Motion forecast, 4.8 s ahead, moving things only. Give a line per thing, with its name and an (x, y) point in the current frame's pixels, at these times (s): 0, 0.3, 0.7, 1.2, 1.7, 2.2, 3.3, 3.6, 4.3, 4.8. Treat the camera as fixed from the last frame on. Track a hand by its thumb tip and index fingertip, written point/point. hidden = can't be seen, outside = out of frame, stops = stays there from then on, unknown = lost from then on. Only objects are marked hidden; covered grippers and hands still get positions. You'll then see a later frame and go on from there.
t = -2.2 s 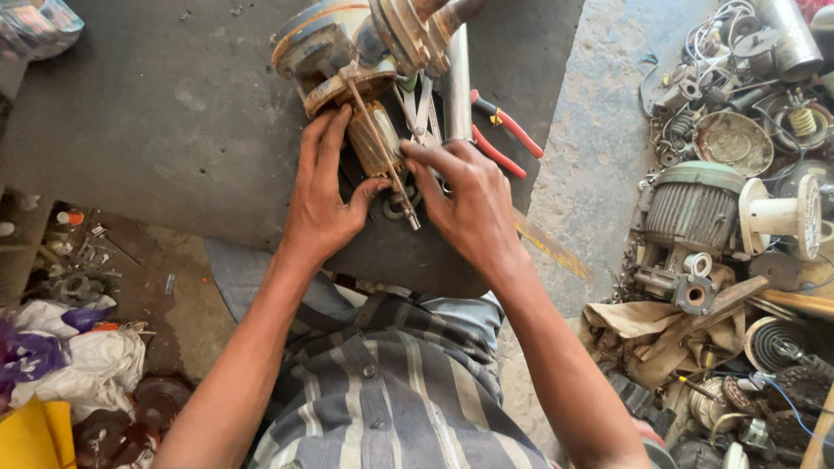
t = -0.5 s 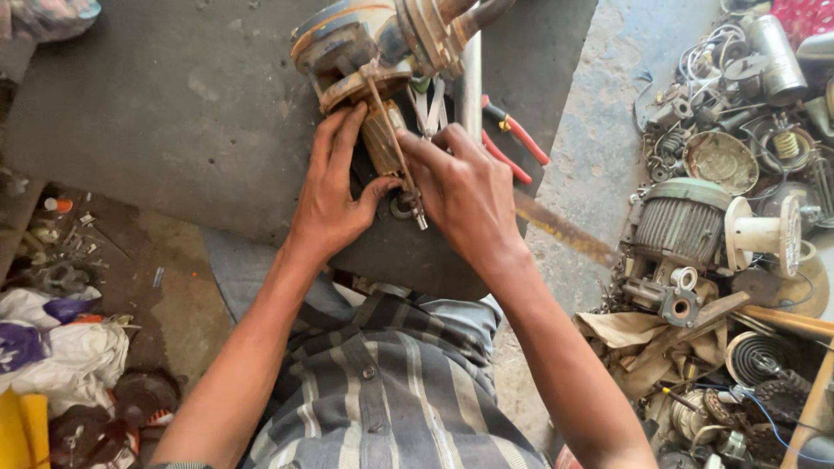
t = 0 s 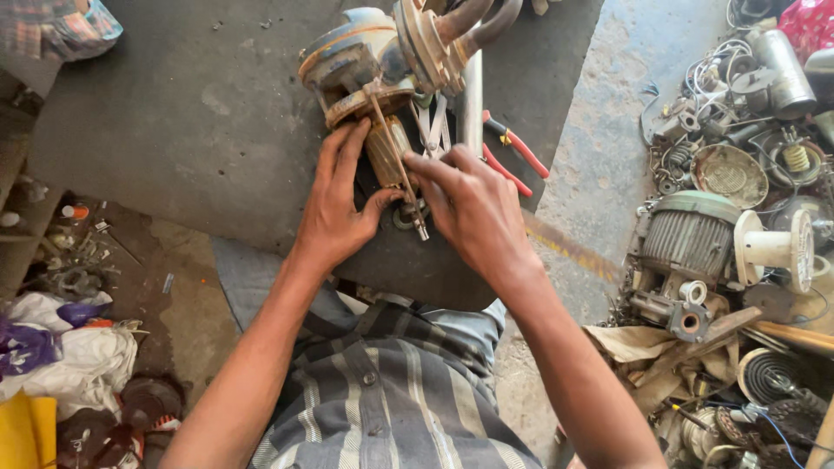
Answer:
rusty hacksaw blade: (547, 233) (542, 225) (541, 221) (549, 226) (551, 236) (545, 222) (551, 231) (551, 216) (547, 228) (540, 238)
right hand: (423, 179)/(409, 155) (415, 166)/(407, 144) (412, 161)/(405, 139) (414, 162)/(405, 139) (418, 176)/(406, 151) (410, 169)/(399, 144) (415, 165)/(403, 141) (413, 157)/(399, 131) (411, 167)/(400, 140) (415, 160)/(408, 138)

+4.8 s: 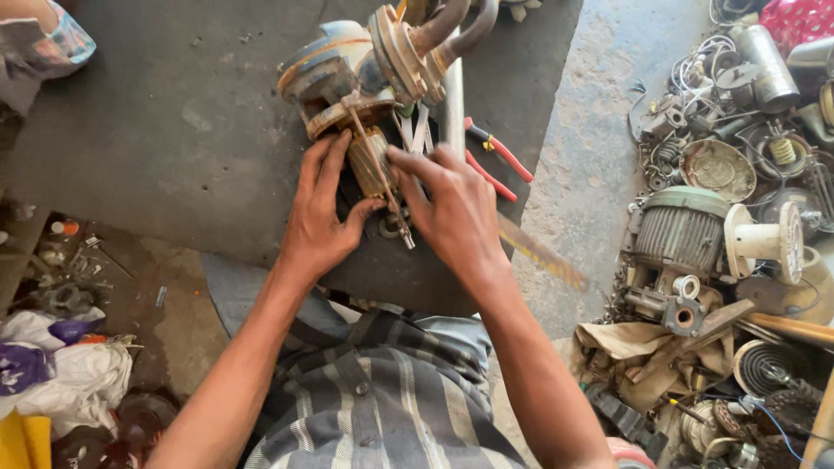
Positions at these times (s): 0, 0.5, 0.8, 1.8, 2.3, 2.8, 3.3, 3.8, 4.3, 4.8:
rusty hacksaw blade: (524, 242) (516, 235) (519, 230) (515, 245) (532, 259) (527, 266) (533, 260) (535, 261) (532, 256) (539, 254)
right hand: (397, 168)/(389, 146) (391, 163)/(384, 143) (395, 159)/(388, 140) (398, 160)/(394, 141) (408, 186)/(402, 162) (405, 197)/(400, 173) stops

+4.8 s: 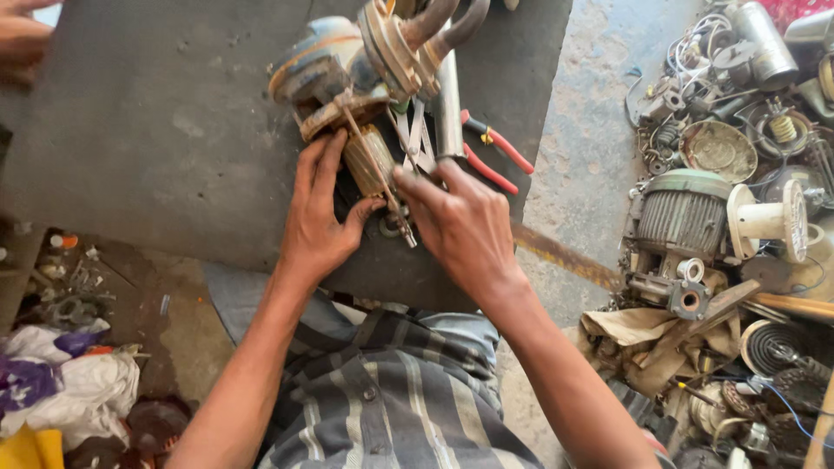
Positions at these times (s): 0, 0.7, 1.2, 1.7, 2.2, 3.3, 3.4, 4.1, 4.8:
rusty hacksaw blade: (542, 245) (534, 230) (535, 235) (490, 236) (450, 236) (462, 216) (447, 227) (426, 227) (512, 296)
left hand: (380, 201)/(340, 129) (378, 202)/(338, 129) (380, 204)/(340, 132) (391, 199)/(340, 126) (269, 145)/(285, 121) (385, 186)/(350, 120) (384, 185)/(351, 120) (381, 192)/(356, 126) (381, 202)/(351, 137)
right hand: (407, 192)/(394, 166) (406, 196)/(388, 161) (404, 204)/(386, 173) (433, 200)/(433, 164) (436, 239)/(440, 202) (439, 211)/(444, 179) (423, 219)/(432, 197) (398, 234)/(400, 256) (426, 205)/(430, 186)

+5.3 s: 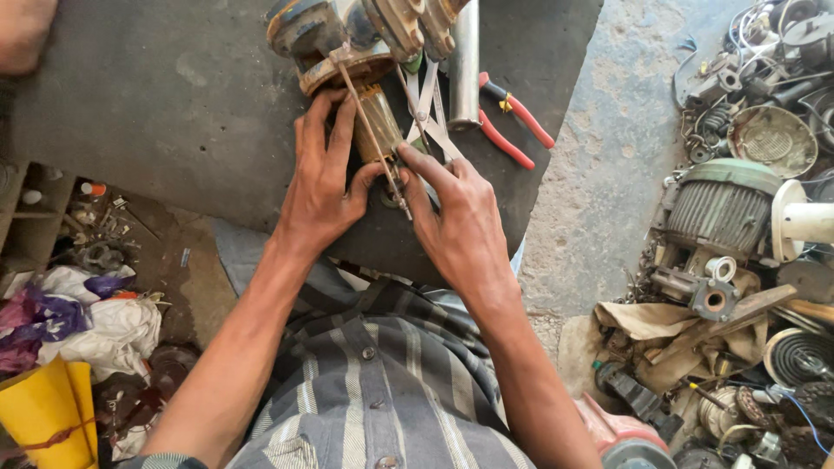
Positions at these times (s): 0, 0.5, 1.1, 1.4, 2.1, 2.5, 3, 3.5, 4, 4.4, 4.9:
rusty hacksaw blade: hidden hidden (439, 195) (442, 195) (437, 176) (438, 174) (439, 172) (440, 170) (434, 157) (433, 156) hidden
right hand: (407, 179)/(402, 145) (410, 171)/(404, 140) (419, 179)/(414, 151) (414, 172)/(412, 144) (416, 169)/(410, 142) (412, 156)/(402, 127) (408, 151)/(400, 121) (411, 152)/(406, 127) (411, 152)/(406, 126) (409, 146)/(400, 116) (415, 158)/(403, 126)

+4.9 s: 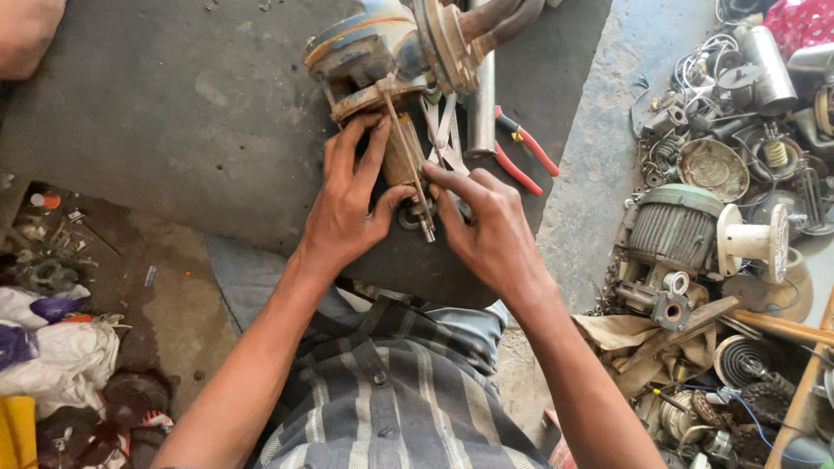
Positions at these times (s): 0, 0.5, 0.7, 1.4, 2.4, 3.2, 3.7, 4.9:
right hand: (438, 185)/(427, 155) (427, 171)/(417, 139) (430, 187)/(417, 156) (431, 176)/(422, 146) (427, 171)/(417, 141) (424, 170)/(414, 141) (424, 158)/(417, 132) (427, 161)/(418, 133)

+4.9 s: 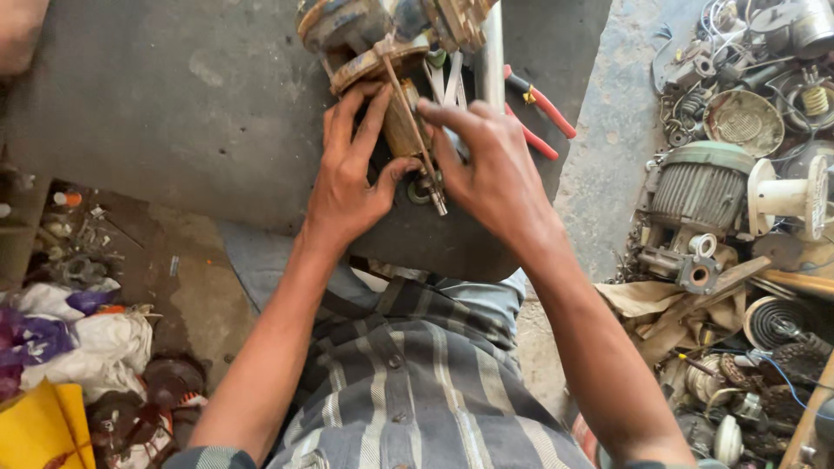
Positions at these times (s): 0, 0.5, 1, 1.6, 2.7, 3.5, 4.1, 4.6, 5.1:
right hand: (434, 127)/(423, 97) (428, 128)/(422, 101) (439, 127)/(426, 102) (456, 178)/(445, 146) (448, 173)/(436, 140) (450, 164)/(438, 130) (451, 161)/(437, 126) (447, 158)/(436, 124) (445, 161)/(431, 123)

